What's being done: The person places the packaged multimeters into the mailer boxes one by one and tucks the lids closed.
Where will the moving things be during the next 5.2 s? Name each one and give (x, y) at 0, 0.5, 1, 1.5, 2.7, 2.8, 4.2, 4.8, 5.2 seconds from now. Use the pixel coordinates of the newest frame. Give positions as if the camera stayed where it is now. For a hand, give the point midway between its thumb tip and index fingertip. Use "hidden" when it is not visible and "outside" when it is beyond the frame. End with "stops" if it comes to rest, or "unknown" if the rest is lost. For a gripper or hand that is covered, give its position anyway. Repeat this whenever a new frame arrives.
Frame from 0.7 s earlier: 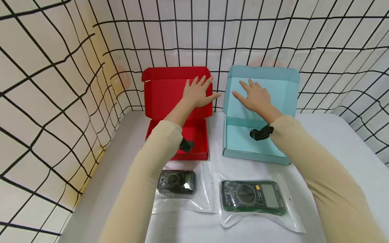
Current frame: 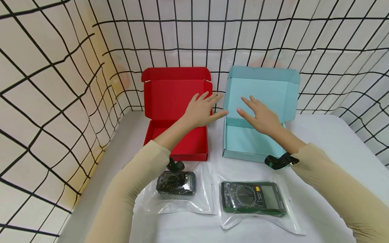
left hand: (227, 103) (230, 121) (231, 130) (236, 143) (249, 166) (249, 169) (253, 199) stops
right hand: (242, 105) (254, 116) (262, 124) (265, 137) (282, 136) (283, 136) (292, 144) stops

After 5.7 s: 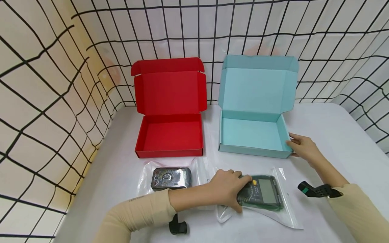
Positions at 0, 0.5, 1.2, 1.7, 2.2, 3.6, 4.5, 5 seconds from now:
large green multimeter in a clear bag: (250, 192) (249, 183) (250, 174) (250, 165) (249, 144) (249, 126) (250, 130) (249, 132)
left hand: (249, 196) (246, 186) (247, 177) (248, 166) (247, 145) (249, 125) (252, 129) (249, 132)

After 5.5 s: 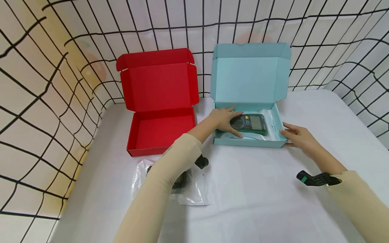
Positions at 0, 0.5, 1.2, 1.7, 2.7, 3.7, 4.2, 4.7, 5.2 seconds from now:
light blue mailer box: (248, 105) (248, 105) (248, 105) (249, 105) (249, 105) (250, 109) (250, 111) (251, 115) (252, 123)
left hand: (245, 122) (222, 87) (219, 84) (222, 82) (216, 86) (215, 95) (216, 97) (217, 96) (219, 109)
right hand: (283, 125) (285, 116) (291, 82) (294, 79) (303, 84) (305, 97) (302, 99) (303, 101) (293, 113)

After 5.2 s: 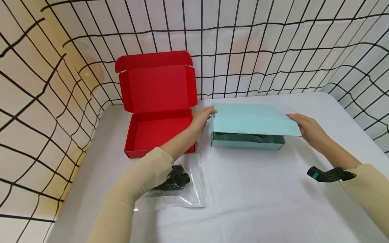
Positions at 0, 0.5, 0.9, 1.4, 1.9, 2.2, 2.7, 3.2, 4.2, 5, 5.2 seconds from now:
light blue mailer box: (250, 125) (248, 130) (247, 131) (247, 131) (247, 131) (247, 132) (247, 132) (245, 131) stops
left hand: (218, 110) (217, 122) (217, 124) (217, 136) (217, 144) (216, 144) (215, 143) (217, 132) (216, 130) unknown
right hand: (290, 115) (284, 133) (283, 135) (285, 143) (286, 147) (286, 148) (287, 148) (276, 142) (276, 143) stops

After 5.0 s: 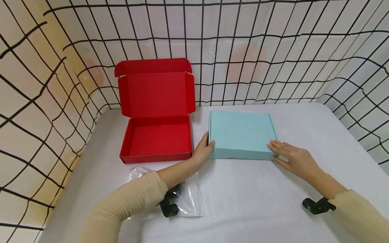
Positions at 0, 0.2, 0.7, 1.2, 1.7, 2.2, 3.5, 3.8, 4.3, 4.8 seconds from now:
right hand: (271, 152) (273, 153) (273, 149) (276, 134) (276, 134) (276, 134) (276, 134) (275, 134) (277, 130) (257, 122)

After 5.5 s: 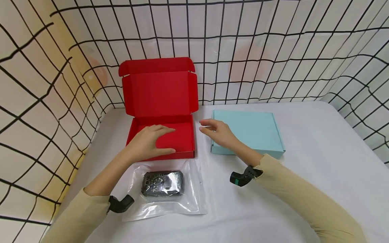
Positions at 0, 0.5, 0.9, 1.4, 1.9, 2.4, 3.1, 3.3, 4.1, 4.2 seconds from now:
small black multimeter in a clear bag: (163, 184) (163, 184) (163, 184) (163, 183) (163, 183) (164, 183) (156, 171) (155, 163) (155, 136) (155, 134)
left hand: (177, 141) (171, 161) (170, 172) (170, 181) (170, 185) (171, 184) (161, 172) (159, 165) (159, 136) (159, 133)
right hand: (203, 126) (195, 132) (194, 135) (194, 137) stops

